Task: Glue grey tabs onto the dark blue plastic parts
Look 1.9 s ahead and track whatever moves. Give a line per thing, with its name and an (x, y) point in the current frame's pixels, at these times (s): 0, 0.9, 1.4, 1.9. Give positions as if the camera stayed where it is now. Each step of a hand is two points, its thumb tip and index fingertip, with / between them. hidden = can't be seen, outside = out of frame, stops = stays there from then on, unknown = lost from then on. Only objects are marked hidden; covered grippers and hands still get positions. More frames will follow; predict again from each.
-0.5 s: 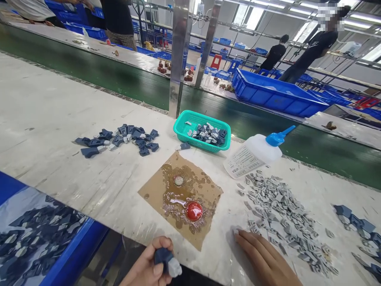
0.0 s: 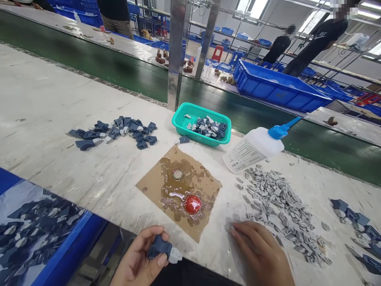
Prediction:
dark blue plastic parts with grey tips: hidden (159, 259) (129, 259) (128, 256)
small grey tab: (230, 228) (218, 218) (197, 204) (197, 203)
right hand: (238, 234)/(235, 227) (224, 222)/(222, 217) (201, 207)/(199, 204) (202, 206)/(198, 202)

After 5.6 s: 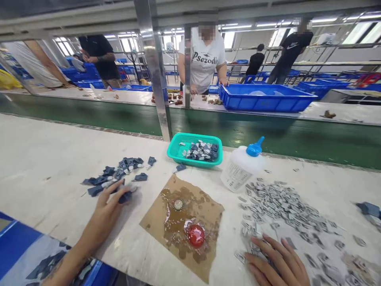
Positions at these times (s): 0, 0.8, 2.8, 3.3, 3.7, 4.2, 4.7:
dark blue plastic parts with grey tips: (124, 195) (91, 204) hidden hidden hidden outside outside
small grey tab: hidden hidden (229, 265) (209, 246) (197, 236) (194, 235) (181, 284)
left hand: (129, 200)/(131, 194) (84, 199)/(87, 201) unknown
right hand: (254, 268)/(249, 254) (245, 279)/(231, 260) (234, 270)/(233, 265) (215, 248)/(212, 248) (201, 236)/(200, 238) (198, 237)/(194, 237) (190, 277)/(181, 276)

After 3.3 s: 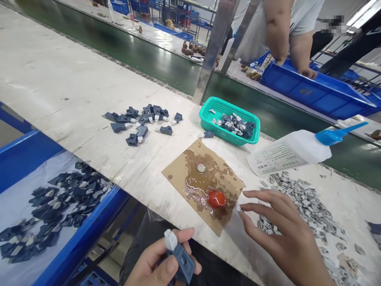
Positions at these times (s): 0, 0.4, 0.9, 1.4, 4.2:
dark blue plastic parts with grey tips: hidden hidden (172, 247) (181, 242) (189, 250)
small grey tab: (239, 208) (224, 197) (229, 195) (213, 229) hidden
right hand: (245, 211)/(244, 211) (228, 197)/(227, 199) (233, 198)/(230, 196) (222, 227)/(217, 224) (255, 232)/(249, 224)

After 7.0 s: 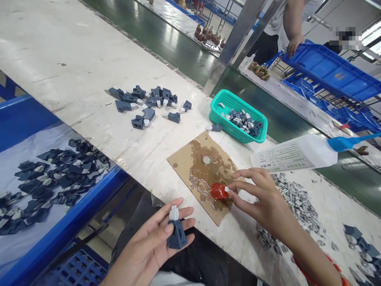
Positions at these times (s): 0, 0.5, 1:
dark blue plastic parts with grey tips: (176, 230) (184, 225) (199, 223)
small grey tab: (227, 189) (230, 188) (213, 229)
left hand: (173, 217)/(180, 200) (181, 221)/(184, 209) (200, 223)/(202, 213)
right hand: (231, 191)/(229, 191) (239, 189)/(238, 188) (221, 228)/(218, 226)

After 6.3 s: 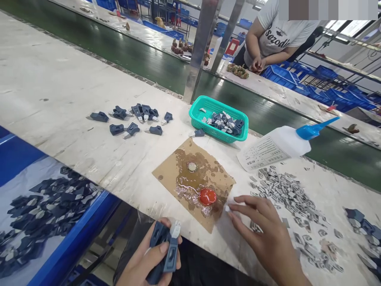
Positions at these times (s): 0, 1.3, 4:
bunch of dark blue plastic parts: (165, 248) (169, 241) (109, 233)
small grey tab: (227, 208) (209, 226) hidden
left hand: (173, 236)/(170, 224) (176, 232)/(173, 223) (124, 215)/(136, 201)
right hand: (235, 213)/(231, 208) (215, 227)/(210, 221) (244, 228)/(241, 219)

